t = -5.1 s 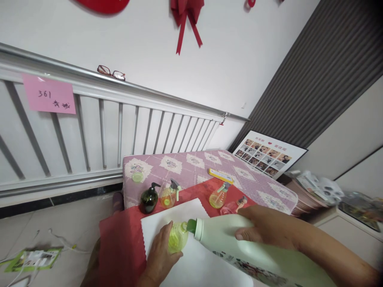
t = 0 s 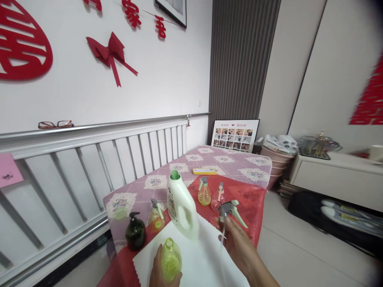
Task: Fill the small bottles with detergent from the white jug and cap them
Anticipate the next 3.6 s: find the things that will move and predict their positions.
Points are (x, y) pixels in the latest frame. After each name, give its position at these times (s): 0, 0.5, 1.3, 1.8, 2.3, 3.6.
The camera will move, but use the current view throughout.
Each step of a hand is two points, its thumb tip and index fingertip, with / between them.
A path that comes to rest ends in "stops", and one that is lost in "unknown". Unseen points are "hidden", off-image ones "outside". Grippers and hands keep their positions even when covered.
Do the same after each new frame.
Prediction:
yellow-green ribbed bottle: (171, 260) (181, 267) (185, 286) stops
grey and green trigger spray head: (229, 210) (228, 213) (195, 265) (192, 268) (191, 271) (184, 268)
left hand: (174, 274)/(160, 245) outside/(168, 249) outside/(173, 265) outside/(175, 264) stops
right hand: (223, 215)/(217, 218) (213, 214)/(207, 212) (188, 276)/(182, 259) (178, 276)/(175, 261) (183, 281)/(177, 271) (184, 276)/(180, 267)

